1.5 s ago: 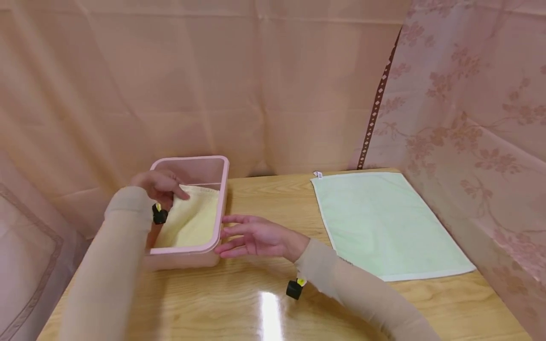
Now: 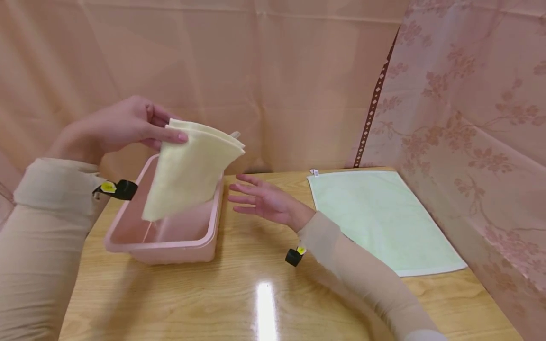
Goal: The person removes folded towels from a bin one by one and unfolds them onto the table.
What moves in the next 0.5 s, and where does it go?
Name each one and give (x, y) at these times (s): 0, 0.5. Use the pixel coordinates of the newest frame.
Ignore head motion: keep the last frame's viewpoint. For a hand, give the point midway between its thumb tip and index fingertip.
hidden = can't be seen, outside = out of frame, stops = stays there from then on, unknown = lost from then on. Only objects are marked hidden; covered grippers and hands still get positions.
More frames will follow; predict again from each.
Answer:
pale yellow towel: (191, 168) (234, 159)
left hand: (189, 139) (225, 124)
right hand: (239, 182) (253, 164)

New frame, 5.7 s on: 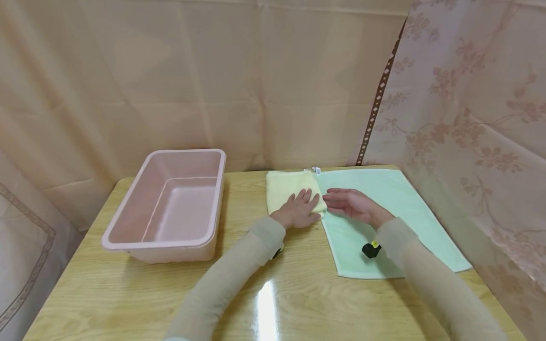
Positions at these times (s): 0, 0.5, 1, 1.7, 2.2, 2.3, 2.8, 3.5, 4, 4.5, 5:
pale yellow towel: (293, 191) (293, 191) (293, 191) (292, 193) (287, 191) (282, 190) (274, 195) (270, 196) stops
pink plastic bin: (170, 206) (170, 206) (170, 206) (170, 206) (170, 206) (170, 206) (166, 202) (160, 200) (153, 199) (144, 199) (142, 199)
left hand: (320, 204) (320, 205) (319, 204) (313, 190) (266, 166) (256, 167) (238, 184) (234, 197) (225, 186) (223, 193) (219, 197)
right hand: (330, 194) (330, 201) (329, 200) (328, 198) (328, 193) (327, 192) (314, 191) (301, 195) stops

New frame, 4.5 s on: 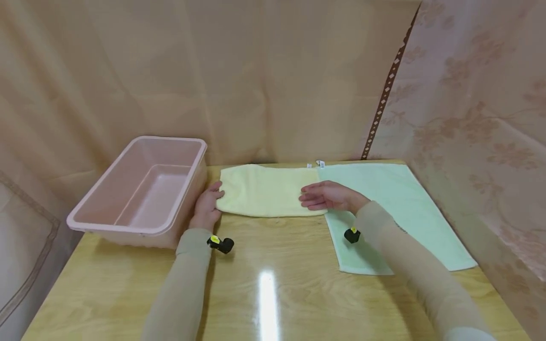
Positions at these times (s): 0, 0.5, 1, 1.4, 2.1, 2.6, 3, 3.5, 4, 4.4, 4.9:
left hand: (224, 186) (220, 190) (223, 187) (229, 177) (250, 178) (254, 187) (255, 186) (257, 186) (257, 186) (256, 182) (252, 178)
right hand: (305, 192) (307, 191) (307, 190) (310, 182) (323, 170) (321, 169) (316, 170) (313, 169) (311, 168) stops

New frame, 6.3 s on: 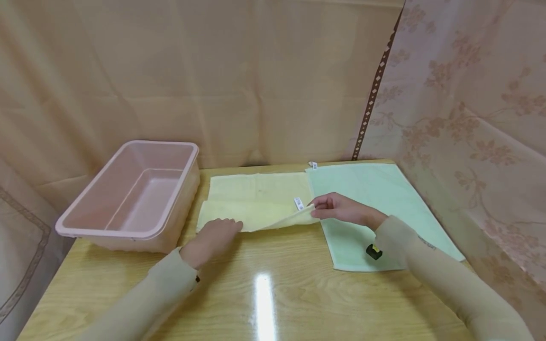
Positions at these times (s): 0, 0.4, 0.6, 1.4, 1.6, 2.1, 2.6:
pale yellow towel: (259, 203) (259, 217) (260, 222) (263, 228) stops
left hand: (232, 233) (232, 254) (233, 266) (246, 276) (236, 255) (230, 251) (236, 235)
right hand: (311, 214) (314, 239) (317, 248) (322, 261) (311, 250) (304, 241) (300, 227)

